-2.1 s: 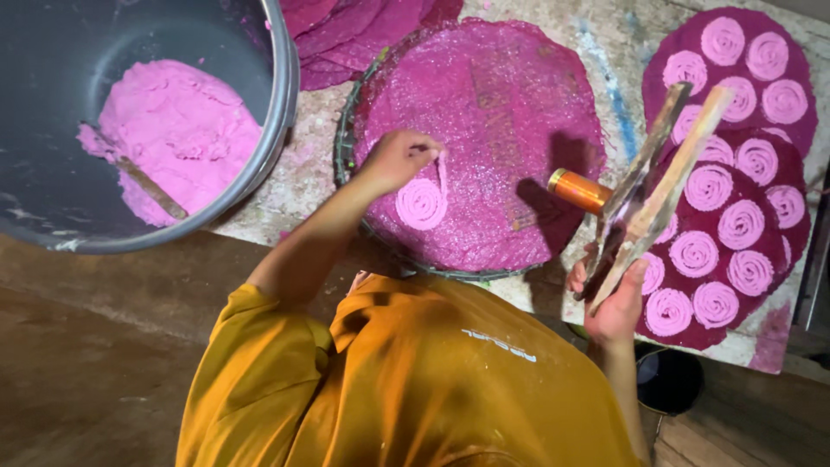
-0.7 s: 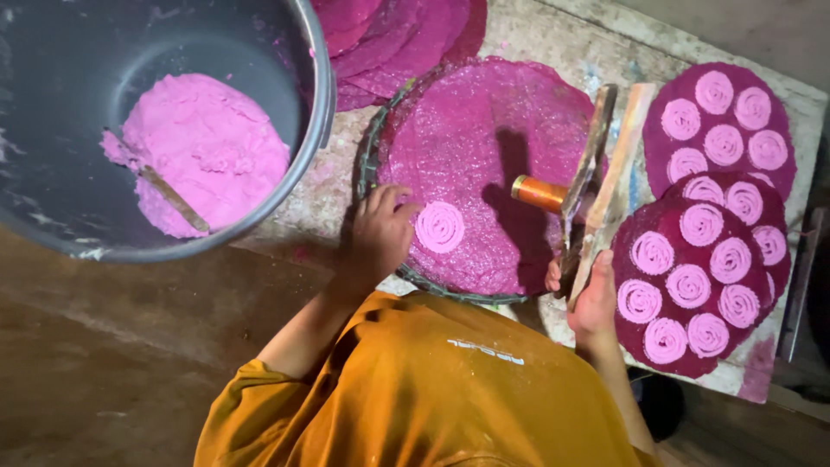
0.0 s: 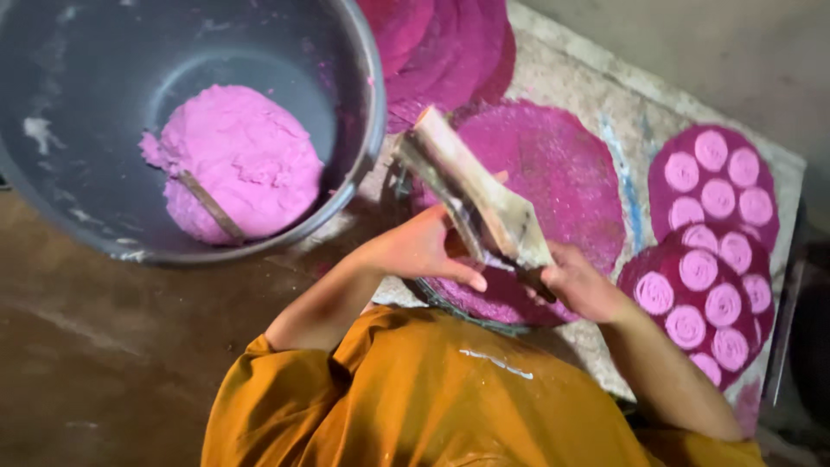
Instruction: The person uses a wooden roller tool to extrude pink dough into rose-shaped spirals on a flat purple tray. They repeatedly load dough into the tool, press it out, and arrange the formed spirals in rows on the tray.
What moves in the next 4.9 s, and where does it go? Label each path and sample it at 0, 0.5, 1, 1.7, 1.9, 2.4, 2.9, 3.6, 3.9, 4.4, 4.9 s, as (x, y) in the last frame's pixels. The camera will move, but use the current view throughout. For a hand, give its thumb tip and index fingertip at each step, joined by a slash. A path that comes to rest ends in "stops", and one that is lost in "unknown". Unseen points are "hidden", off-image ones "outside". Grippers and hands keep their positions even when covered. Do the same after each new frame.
wooden dough press with orange nozzle: (482, 208) (237, 164) (327, 173) (470, 168) (464, 159) (464, 153) (460, 148) (466, 149) (485, 164) (466, 164) (564, 212)
left hand: (477, 275)/(491, 187) (238, 255)/(235, 159) (182, 59)/(219, 62) (416, 86)/(422, 106) (409, 81)/(415, 101) (411, 70)/(415, 92) (406, 60)/(410, 85) (417, 56)/(416, 82) (434, 59)/(439, 82) (415, 206)/(414, 169) (468, 196)/(457, 165)
right hand: (554, 272)/(524, 271) (337, 215)/(337, 231) (434, 194)/(419, 233) (507, 189)/(509, 201) (507, 189)/(504, 191) (511, 185)/(507, 193) (507, 175)/(502, 184) (511, 175)/(511, 199) (533, 193)/(533, 229) (523, 202)/(509, 219) (590, 258)/(547, 264)

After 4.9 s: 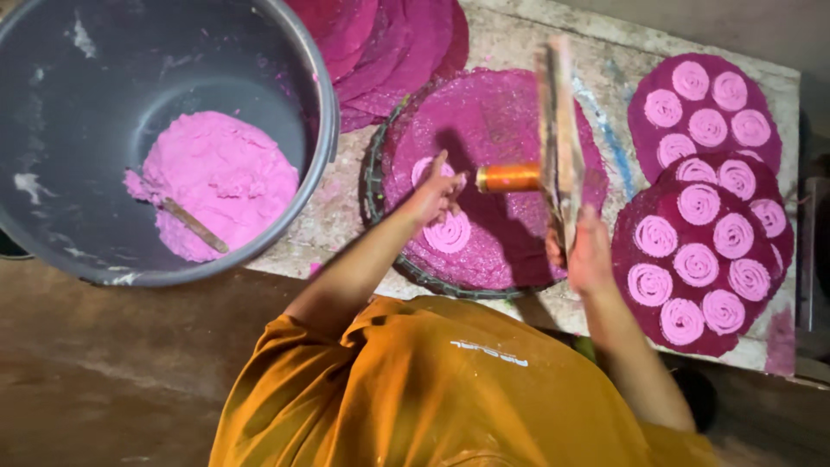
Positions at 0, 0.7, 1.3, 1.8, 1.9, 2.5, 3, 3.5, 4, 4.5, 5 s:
wooden dough press with orange nozzle: (555, 169) (610, 196) (243, 289) (213, 294) (213, 294) (216, 300) (204, 306) (244, 209) (368, 406) (328, 304) (29, 349)
left hand: (459, 178)/(442, 151) (448, 185)/(454, 122) (271, 270)/(266, 246) (226, 268)/(222, 253) (223, 270)/(223, 252) (236, 281)/(229, 260) (239, 299)/(220, 262) (316, 221)/(322, 200) (323, 376)/(365, 349) (284, 366)/(348, 325) (119, 280)/(115, 262)
right hand: (591, 207)/(551, 224) (632, 250)/(584, 252) (455, 172)/(465, 164) (464, 187)/(471, 185) (469, 199)/(471, 198) (466, 188)/(462, 177) (470, 194)/(451, 177) (369, 268)/(363, 186) (430, 406)/(400, 375) (457, 221)/(467, 226) (518, 244)/(530, 227)

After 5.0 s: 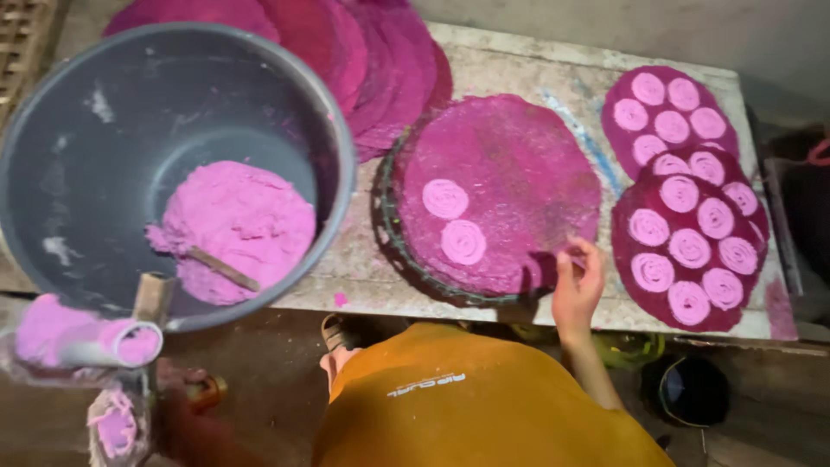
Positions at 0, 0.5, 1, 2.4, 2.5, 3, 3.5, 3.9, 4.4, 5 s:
wooden dough press with orange nozzle: (104, 370) (79, 258) (77, 272) (155, 265) (156, 259) (106, 263) (61, 265) (133, 245) (55, 210) (67, 174)
flat wooden spatula stick: (223, 269) (265, 257) (246, 202) (212, 272) (222, 264) (181, 266) (207, 256) (213, 227) (201, 210) (255, 232)
left hand: (185, 299)/(178, 283) (130, 259)/(103, 247) (130, 259)/(81, 248) (194, 282)/(158, 236) (181, 270)/(172, 246) (108, 263)/(97, 212) (108, 269)/(11, 208) (173, 265)/(121, 198) (103, 212)/(30, 188) (106, 186)/(10, 140)
right hand: (558, 238)/(568, 222) (283, 272)/(274, 262) (254, 210)/(261, 212) (217, 280)/(196, 269) (250, 280)/(225, 267) (172, 288)/(153, 274) (204, 281)/(187, 269) (166, 271)/(154, 254) (167, 250)/(119, 212) (227, 262)/(205, 232)

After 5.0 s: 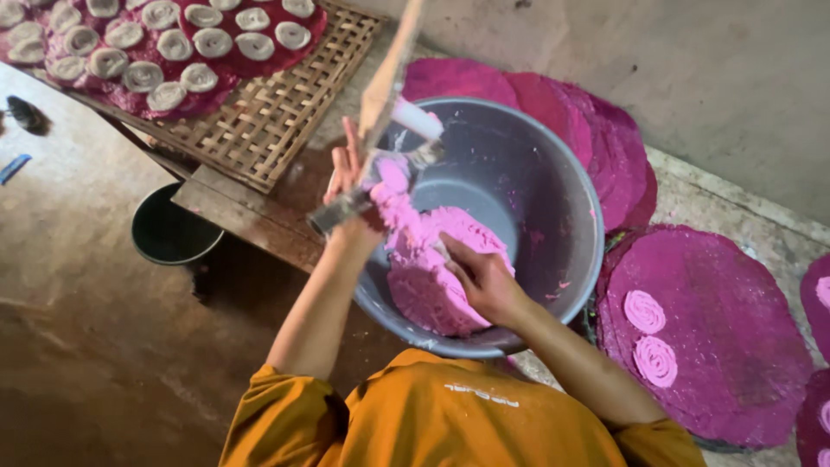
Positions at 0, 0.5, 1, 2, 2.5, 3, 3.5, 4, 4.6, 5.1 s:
wooden dough press with orange nozzle: (379, 162) (560, 239) (826, 425) outside (787, 330) (781, 307) (767, 287) (772, 283) (768, 276) (797, 274)
round tray with purple mat: (704, 333) (704, 333) (704, 333) (698, 323) (737, 316) stops
flat wooden spatula stick: (444, 252) (445, 272) (447, 292) stops
left hand: (395, 179)/(363, 128) (495, 309)/(509, 289) (792, 434)/(792, 404) (637, 267)/(621, 254) (732, 288)/(699, 251) (731, 225)/(756, 226) (703, 206)/(728, 215) (715, 194)/(743, 205) (710, 185)/(739, 198) (722, 183)/(743, 193)
right hand: (456, 269)/(447, 239) (631, 242)/(585, 181) outside outside outside/(792, 382) outside/(809, 392) outside/(796, 362) (827, 351)/outside (821, 343)/outside outside

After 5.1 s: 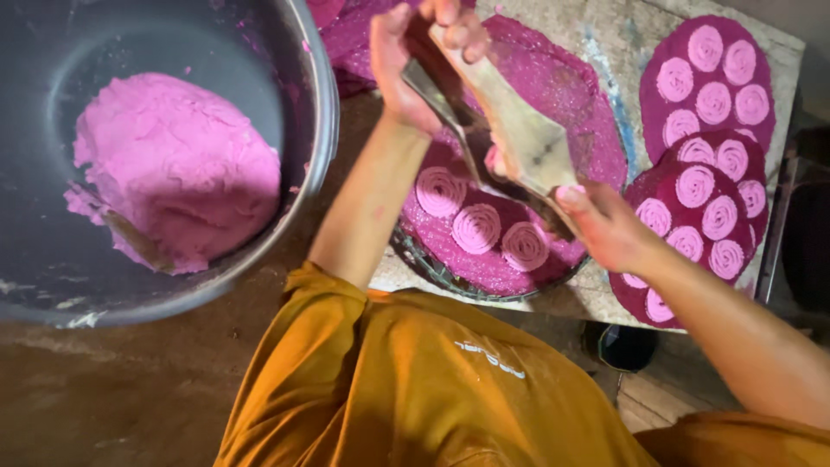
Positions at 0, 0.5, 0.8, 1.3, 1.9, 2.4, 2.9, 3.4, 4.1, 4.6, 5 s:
wooden dough press with orange nozzle: (506, 136) (488, 168) (490, 167) (559, 210) (596, 245) (602, 248) (622, 244) (583, 215) (455, 195) (459, 203) (464, 187)
round tray with purple mat: (503, 156) (503, 156) (503, 156) (503, 156) (503, 156) (503, 156) (503, 156) (509, 183) (502, 183) stops
left hand: (395, 8)/(424, 22) (389, 105)/(418, 101) (417, 202)/(410, 165) (423, 268)/(426, 233) (458, 223)/(463, 211) (457, 218)/(466, 210) (428, 205)/(448, 186) (412, 224)/(390, 189) (340, 102)/(383, 131) (327, 104)/(379, 136) (329, 76)/(389, 113)
right hand: (560, 190)/(551, 225) (561, 220)/(532, 253) (563, 223)/(521, 241) (604, 278)/(536, 249) (617, 316)/(551, 275) (620, 322)/(557, 280) (634, 319)/(575, 272) (628, 283)/(559, 255) (516, 229)/(513, 239) (520, 235)/(520, 250) (523, 227)/(520, 237)

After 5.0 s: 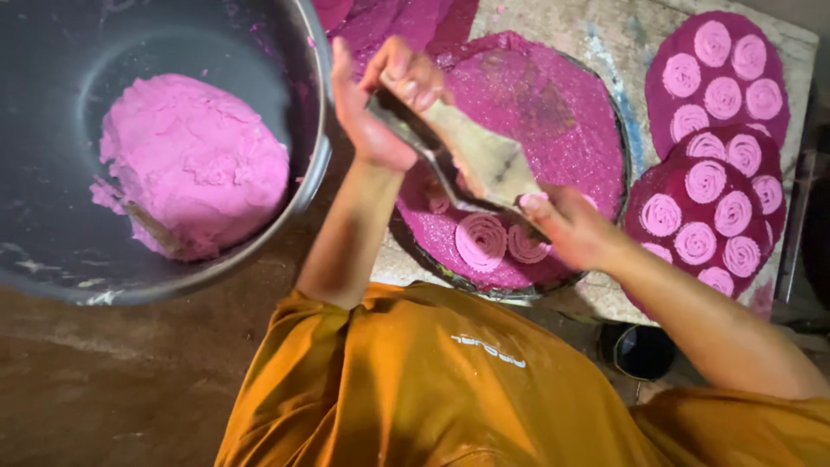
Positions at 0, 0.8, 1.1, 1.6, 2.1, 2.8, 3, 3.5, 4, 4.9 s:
wooden dough press with orange nozzle: (469, 158) (495, 163) (470, 144) (531, 150) (572, 146) (602, 179) (604, 182) (614, 176) (509, 131) (19, 377)
left hand: (334, 47)/(393, 81) (371, 56)/(420, 88) (336, 22)/(393, 59) (431, 41)/(468, 68) (496, 190)/(501, 176) (444, 154)/(450, 147) (430, 159)/(434, 150) (414, 158)/(428, 156) (450, 199)/(460, 140) (38, 344)/(93, 290)
right hand: (529, 199)/(528, 213) (557, 196)/(559, 228) (522, 185)/(529, 209) (585, 189)/(584, 217) (629, 206)/(594, 216) (637, 240)/(582, 224) (639, 243)/(580, 227) (636, 241)/(582, 223) (585, 237)/(532, 216) (158, 332)/(149, 300)

